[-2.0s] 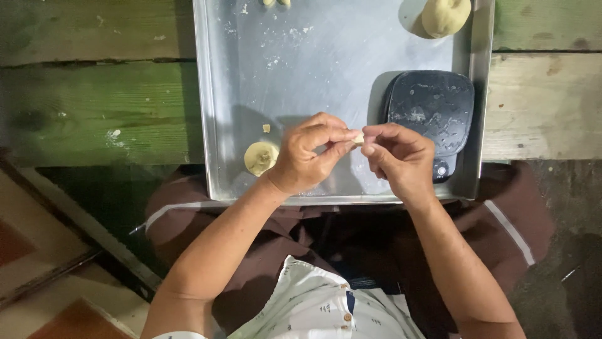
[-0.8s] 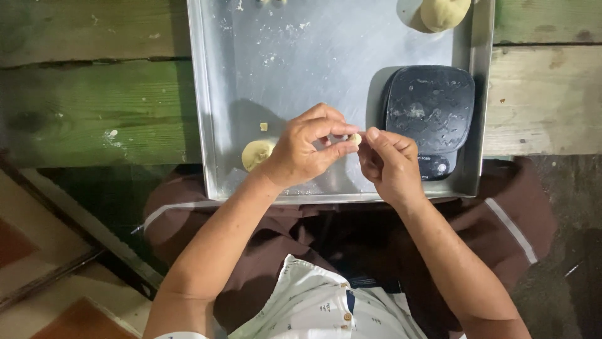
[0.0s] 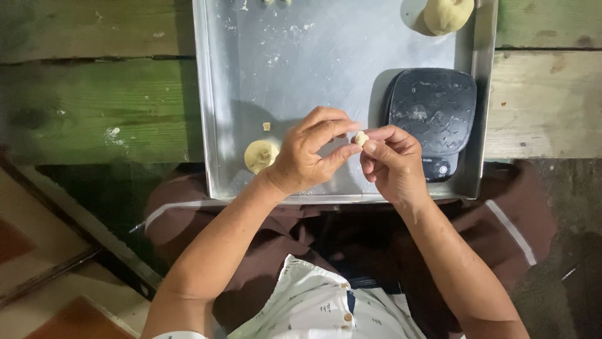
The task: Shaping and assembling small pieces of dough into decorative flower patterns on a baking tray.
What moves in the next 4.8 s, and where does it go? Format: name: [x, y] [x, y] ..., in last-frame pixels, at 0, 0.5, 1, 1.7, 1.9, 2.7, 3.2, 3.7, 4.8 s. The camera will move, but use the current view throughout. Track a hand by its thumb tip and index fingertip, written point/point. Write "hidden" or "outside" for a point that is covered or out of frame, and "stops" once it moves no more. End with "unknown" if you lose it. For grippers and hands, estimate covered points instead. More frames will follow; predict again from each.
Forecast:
small pale dough piece: [360, 138] [360, 144] [358, 154] [364, 134] [365, 136] [363, 136] [362, 138] [363, 149] [365, 146]
left hand: [359, 146]/[360, 125] [352, 144]/[353, 142] [359, 157]/[362, 152] [359, 136]/[362, 129] [359, 135]/[360, 135] [357, 136]/[355, 127] [356, 137]/[357, 135] [362, 148]/[367, 148] [360, 144]/[364, 141]
right hand: [369, 145]/[367, 140] [363, 147]/[362, 138] [361, 153]/[353, 142] [364, 140]/[369, 128] [363, 140]/[373, 134] [363, 145]/[368, 135] [358, 146]/[366, 135] [362, 153]/[367, 140] [361, 152]/[369, 144]

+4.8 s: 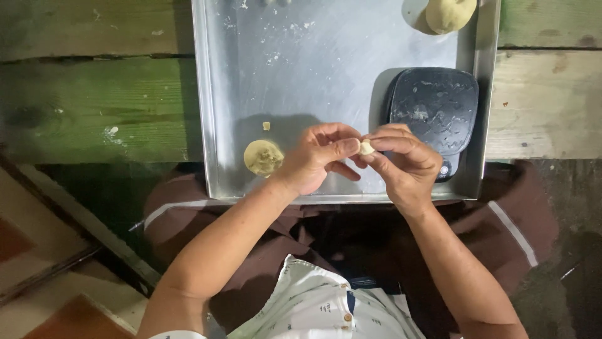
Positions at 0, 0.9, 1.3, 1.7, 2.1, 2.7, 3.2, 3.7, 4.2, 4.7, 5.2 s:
left hand: [361, 144]/[365, 141] [359, 143]/[359, 147] [361, 146]/[364, 146] [358, 152]/[360, 151] [365, 151]/[364, 149] [371, 161]/[365, 161] [365, 161]/[368, 162] [367, 164]/[359, 171] [365, 162]/[363, 160] stops
right hand: [362, 153]/[370, 145] [356, 151]/[361, 137] [358, 149]/[360, 139] [354, 150]/[358, 141] [355, 154]/[355, 141] [353, 157]/[358, 147] [356, 166]/[353, 145] [356, 173]/[354, 144] [351, 157]/[354, 151] stops

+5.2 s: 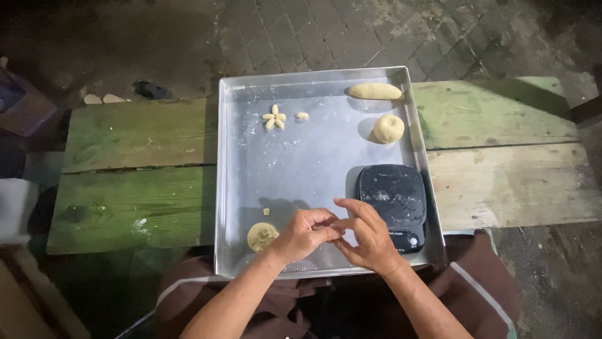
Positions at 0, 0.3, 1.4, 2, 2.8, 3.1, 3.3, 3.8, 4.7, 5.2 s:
left hand: [342, 231]/[341, 230] [344, 230]/[343, 231] [344, 232]/[345, 233] [331, 218]/[337, 208] stops
right hand: [330, 232]/[331, 221] [332, 233]/[330, 218] [333, 228]/[335, 222] [336, 221]/[337, 216] stops

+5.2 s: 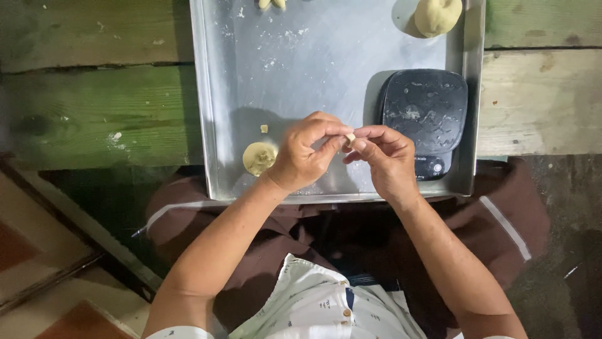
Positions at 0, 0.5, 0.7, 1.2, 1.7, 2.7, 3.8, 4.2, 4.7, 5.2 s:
small pale dough piece: [350, 138] [355, 138] [356, 139] [355, 138] [358, 141] [354, 140] [352, 146] [351, 150] [350, 155] hidden
left hand: [345, 135]/[351, 131] [348, 140]/[349, 138] [352, 143]/[351, 135] [352, 143]/[355, 141] [353, 145]/[353, 143] [351, 143]/[346, 138] [358, 153]/[357, 137] [358, 155]/[360, 141] [351, 153]/[360, 144] [355, 155]/[363, 144]
right hand: [354, 142]/[355, 133] [359, 142]/[353, 138] [362, 143]/[355, 138] [359, 143]/[354, 136] [362, 145]/[362, 138] [354, 149]/[363, 139] [355, 148]/[354, 145] [350, 154]/[353, 154] [351, 153]/[342, 154] [352, 155]/[337, 149]

